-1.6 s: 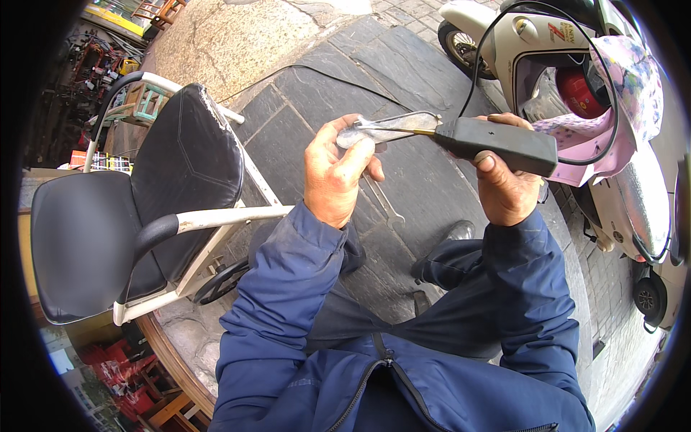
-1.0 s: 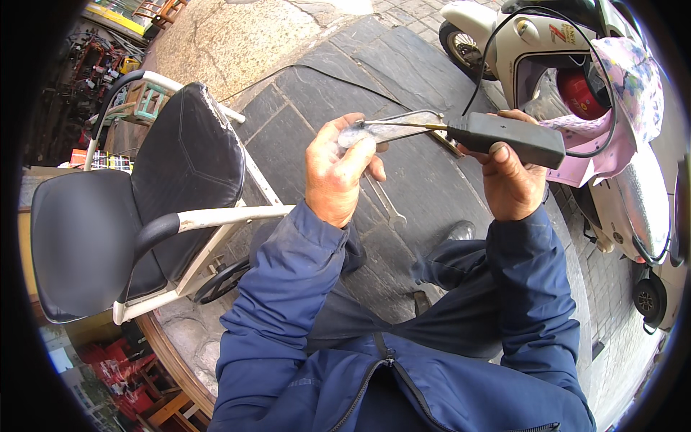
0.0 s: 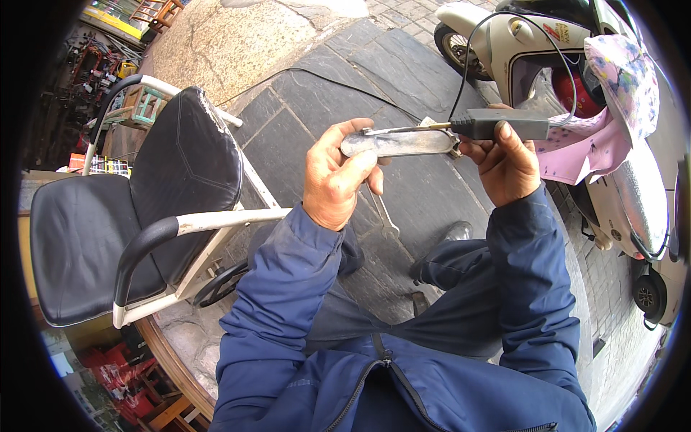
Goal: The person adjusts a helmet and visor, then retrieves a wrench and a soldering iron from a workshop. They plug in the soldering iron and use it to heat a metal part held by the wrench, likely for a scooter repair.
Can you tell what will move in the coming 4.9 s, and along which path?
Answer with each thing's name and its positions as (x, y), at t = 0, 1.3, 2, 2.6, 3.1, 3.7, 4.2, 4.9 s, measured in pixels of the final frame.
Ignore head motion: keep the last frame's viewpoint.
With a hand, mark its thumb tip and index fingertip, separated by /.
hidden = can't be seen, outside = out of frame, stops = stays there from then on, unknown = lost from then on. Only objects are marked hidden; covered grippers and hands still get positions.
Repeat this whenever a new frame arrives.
right hand: (505, 128)/(491, 109) (507, 130)/(489, 109) (508, 128)/(493, 110) (507, 129)/(490, 110) (506, 128)/(488, 110) (502, 130)/(486, 111) (496, 133)/(486, 112) (492, 136)/(487, 114)

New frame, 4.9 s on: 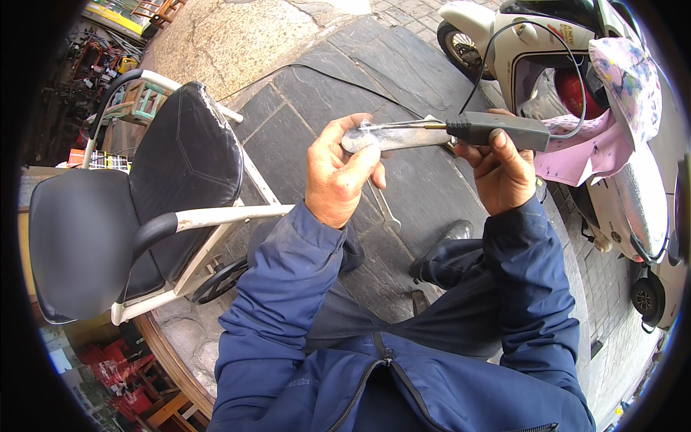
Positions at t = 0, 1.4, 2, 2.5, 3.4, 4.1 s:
oblong silver metal part: (395, 137) (396, 134) (394, 130) (385, 122) (378, 123) (384, 123)
right hand: (497, 135)/(491, 113) (502, 136)/(493, 111) (507, 137)/(496, 110) (504, 143)/(498, 110) (497, 153)/(494, 110) (503, 146)/(498, 110)

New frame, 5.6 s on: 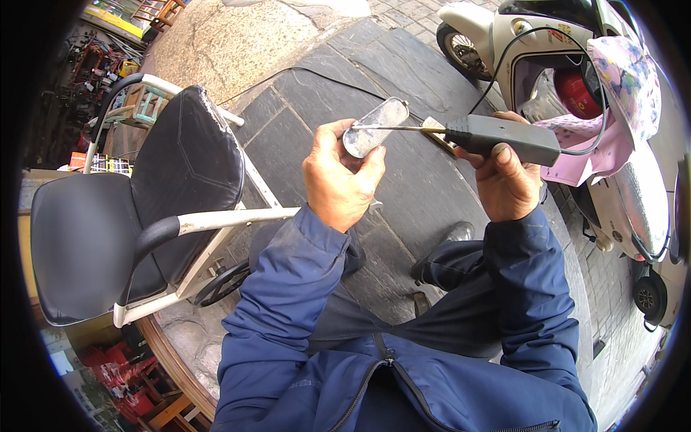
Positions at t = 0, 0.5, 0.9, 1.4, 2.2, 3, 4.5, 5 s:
black soldering iron: (487, 136) (491, 132) (486, 133) (491, 130) (498, 127) stops
right hand: (503, 150)/(498, 112) (507, 143)/(498, 112) (506, 143)/(494, 113) (511, 137)/(497, 112) (518, 134)/(504, 110) (515, 138)/(504, 110) stops

